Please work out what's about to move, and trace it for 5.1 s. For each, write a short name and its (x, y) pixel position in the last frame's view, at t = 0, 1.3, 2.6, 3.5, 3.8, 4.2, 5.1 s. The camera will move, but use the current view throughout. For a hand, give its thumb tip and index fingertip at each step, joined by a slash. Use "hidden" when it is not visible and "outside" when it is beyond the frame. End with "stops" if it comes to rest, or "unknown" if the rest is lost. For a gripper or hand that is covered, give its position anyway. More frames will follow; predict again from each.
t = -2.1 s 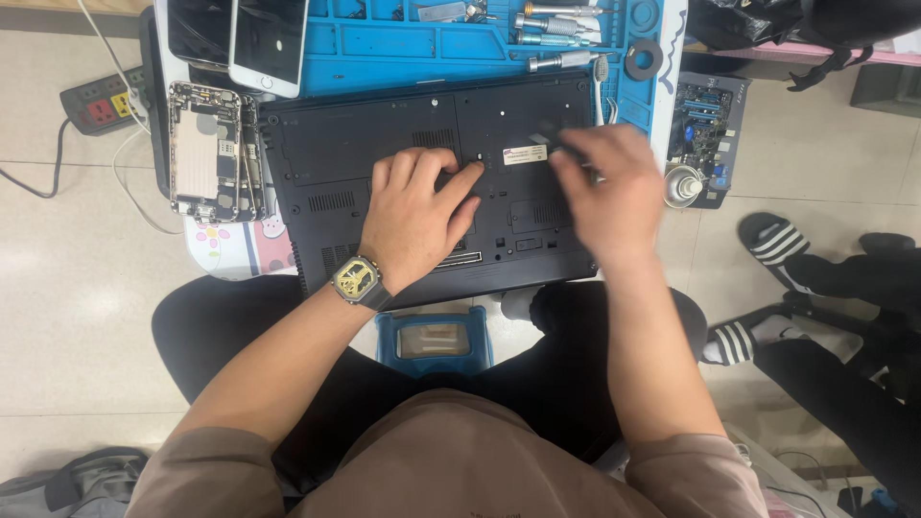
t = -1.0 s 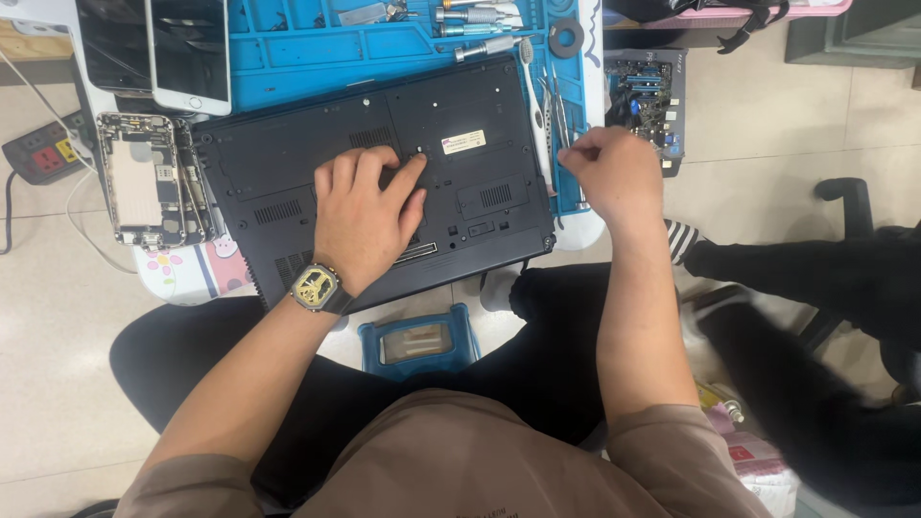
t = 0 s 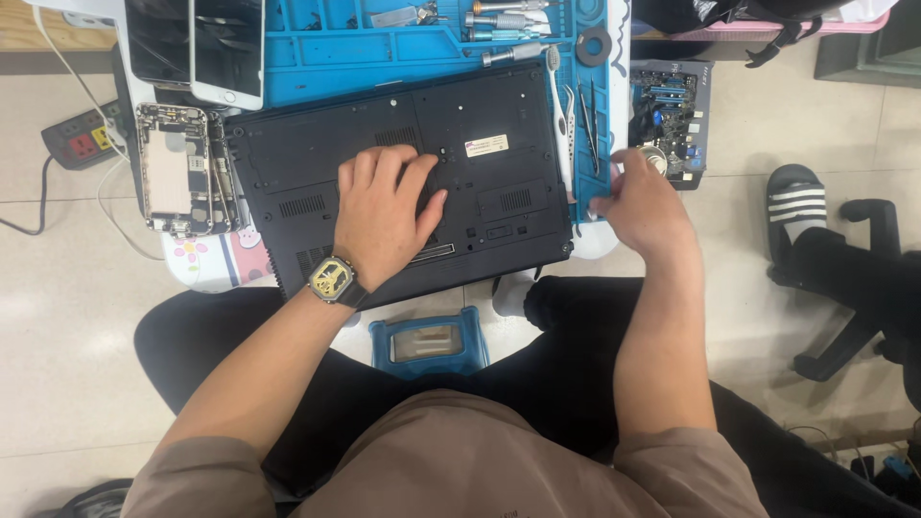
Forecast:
silver precision screwdriver: (607, 190) (486, 148) (471, 131) (461, 126) hidden hidden hidden
right hand: (599, 208)/(617, 166) (480, 137)/(499, 139) (452, 141)/(471, 136) (445, 114)/(506, 126) (451, 144)/(477, 140) (447, 128)/(507, 139) (453, 130)/(501, 139)

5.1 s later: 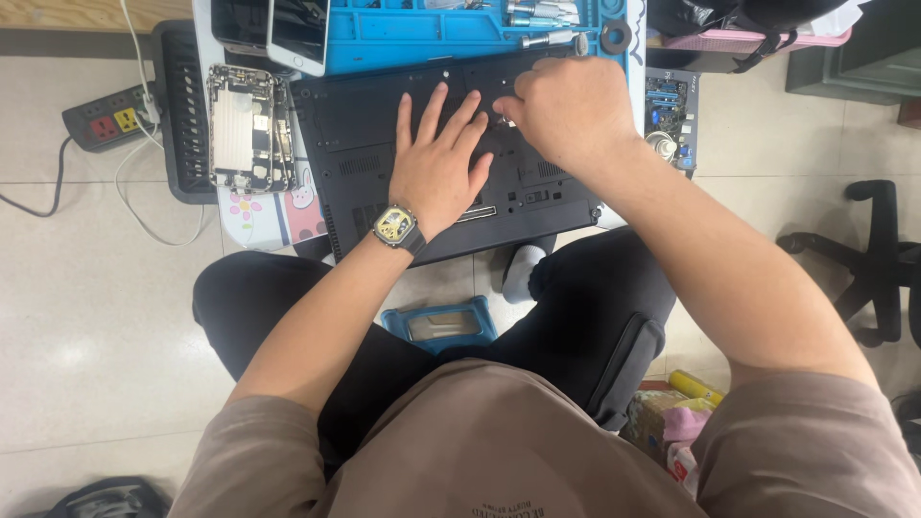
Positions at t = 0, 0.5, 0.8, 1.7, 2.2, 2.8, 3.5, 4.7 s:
right hand: (500, 102)/(544, 111) (491, 113)/(531, 118) (510, 123)/(511, 109) (541, 122)/(536, 145) (533, 127)/(537, 154) (543, 114)/(554, 143) (520, 113)/(509, 116) (502, 117)/(552, 136)

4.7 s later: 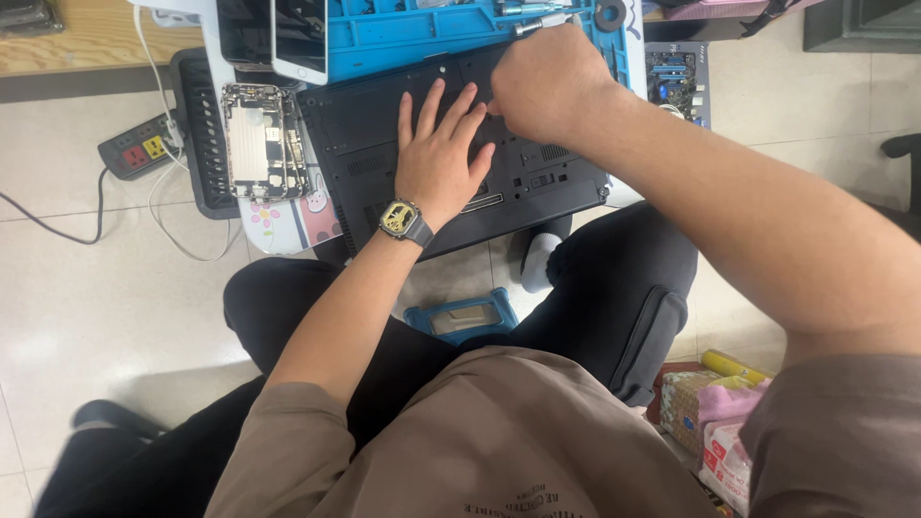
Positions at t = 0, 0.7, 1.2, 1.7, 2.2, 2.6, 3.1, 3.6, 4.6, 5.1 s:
white smartphone: (299, 33) (299, 33) (299, 33) (299, 33) (299, 33) (299, 33) (299, 33) (299, 33) (294, 6) outside
left hand: (491, 143)/(483, 109) (490, 143)/(483, 108) (491, 155)/(482, 104) (493, 155)/(482, 107) (493, 160)/(468, 104) (494, 156)/(467, 102) (492, 156)/(466, 99) (490, 158)/(469, 96) (329, 47)/outside (350, 25)/outside
right hand: (499, 103)/(549, 117) (527, 101)/(541, 127) (526, 114)/(539, 129) (529, 109)/(532, 127) (523, 117)/(541, 125) (526, 106)/(542, 123) (513, 105)/(533, 116) (511, 114)/(510, 127) (582, 114)/(583, 106) (590, 114)/(588, 106)

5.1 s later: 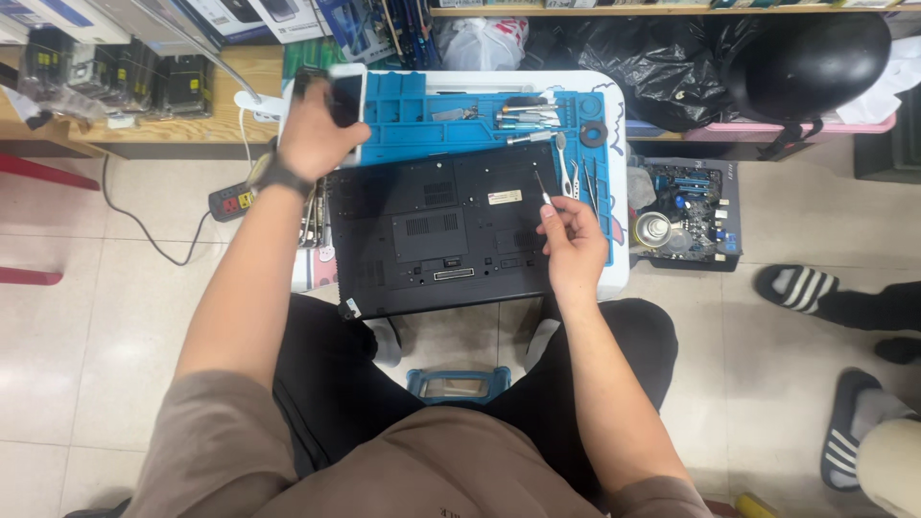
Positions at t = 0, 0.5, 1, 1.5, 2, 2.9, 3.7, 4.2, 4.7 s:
white smartphone: (345, 109) (382, 189) (304, 102) (310, 108) stops
silver precision screwdriver: (547, 199) (536, 200) (535, 198) (537, 202) (597, 211) (569, 151) (570, 156) (549, 127) (554, 122)
left hand: (364, 129)/(329, 87) (379, 181)/(405, 176) (327, 102)/(285, 68) (337, 100)/(291, 81) (359, 186)/(313, 166) (357, 263)/(345, 286) (344, 259)/(338, 247) (365, 256)/(358, 236) (363, 255)/(356, 239)
right hand: (547, 209)/(550, 203) (538, 208)/(540, 201) (537, 207)/(538, 205) (538, 209)/(539, 206) (581, 201)/(574, 235) (557, 147)/(569, 156) (562, 152)/(578, 159) (551, 137)/(552, 126) (566, 139)/(559, 131)

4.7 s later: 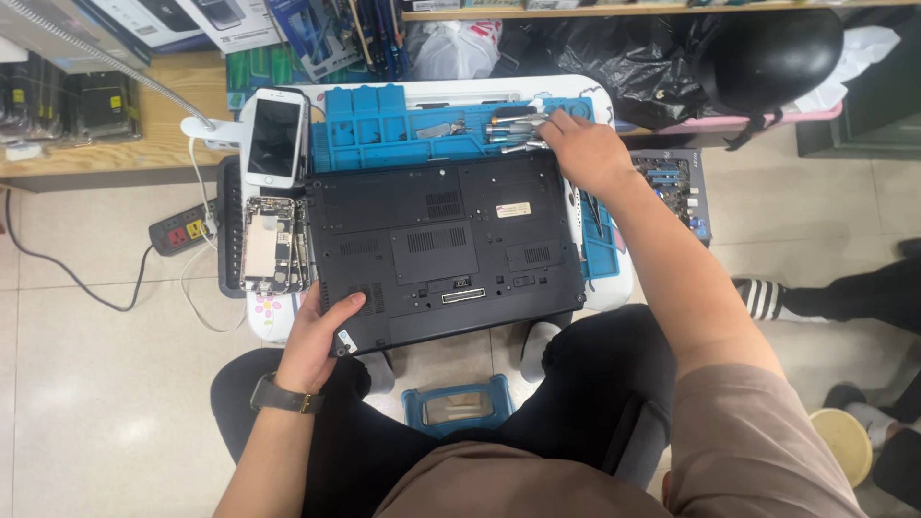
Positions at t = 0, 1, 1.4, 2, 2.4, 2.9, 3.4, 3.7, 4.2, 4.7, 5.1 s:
silver precision screwdriver: (543, 125) (553, 114) (567, 139) (581, 178) (579, 177) (609, 163) (609, 177) (605, 174) (592, 171) (579, 182) (608, 171)
white toothbrush: (574, 219) (574, 219) (574, 219) (574, 219) (574, 219) (574, 219) (574, 219) (574, 219) (574, 219) (577, 210) (598, 197)
curved silver tweezers: (578, 191) (578, 191) hidden hidden hidden (592, 203) (603, 195) hidden hidden hidden hidden
right hand: (560, 144)/(552, 136) (577, 125)/(557, 105) (558, 140)/(576, 136) (570, 194)/(589, 182) (565, 192)/(588, 179) (594, 166)/(605, 161) (600, 180)/(612, 183) (590, 181)/(611, 177) (569, 183)/(580, 184) (568, 193)/(586, 183) (587, 187)/(611, 182)

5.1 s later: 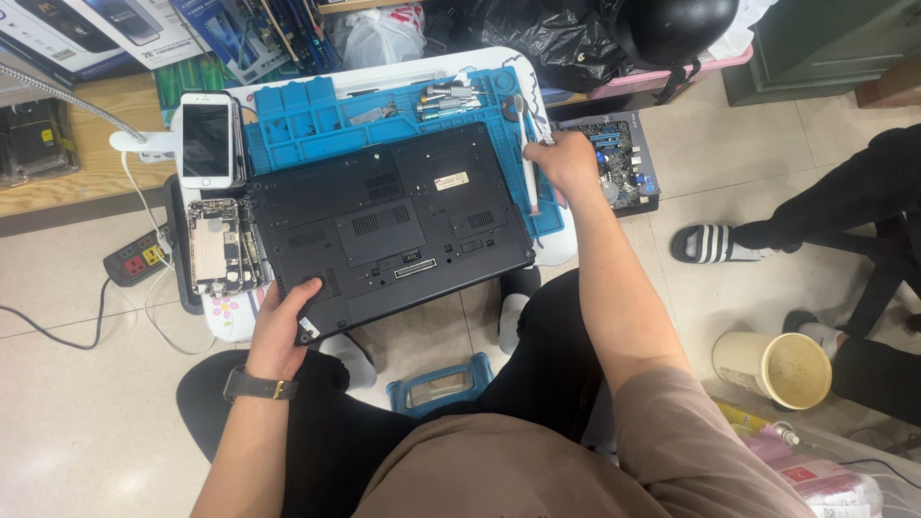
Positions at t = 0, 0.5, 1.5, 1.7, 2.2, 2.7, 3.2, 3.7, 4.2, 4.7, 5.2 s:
black laptop: (391, 227) (391, 227) (391, 226) (392, 228) (391, 228) (389, 225) (402, 211) (401, 209) (397, 193) stops
silver precision screwdriver: (541, 135) (544, 158) (541, 132) (536, 133) (522, 129) (512, 140) (513, 127) (516, 127) hidden hidden hidden
white toothbrush: (527, 155) (533, 182) (527, 180) (527, 180) (527, 180) hidden hidden hidden hidden hidden hidden
left hand: (324, 279)/(305, 264) (324, 278)/(306, 263) (324, 277)/(306, 263) (324, 277)/(307, 263) (325, 278)/(306, 264) (323, 273)/(304, 260) (327, 259)/(308, 252) (325, 259)/(308, 254) (319, 240)/(307, 236) (325, 235)/(279, 217) (335, 258)/(288, 237)
right hand: (523, 153)/(547, 147) (530, 187)/(549, 179) (540, 141)/(545, 130) (537, 142)/(541, 128) (513, 140)/(525, 127) (465, 165)/(508, 156) (480, 148)/(514, 141) (483, 142)/(518, 142) (478, 132)/(511, 140) (482, 125)/(506, 131) (479, 125)/(512, 125)

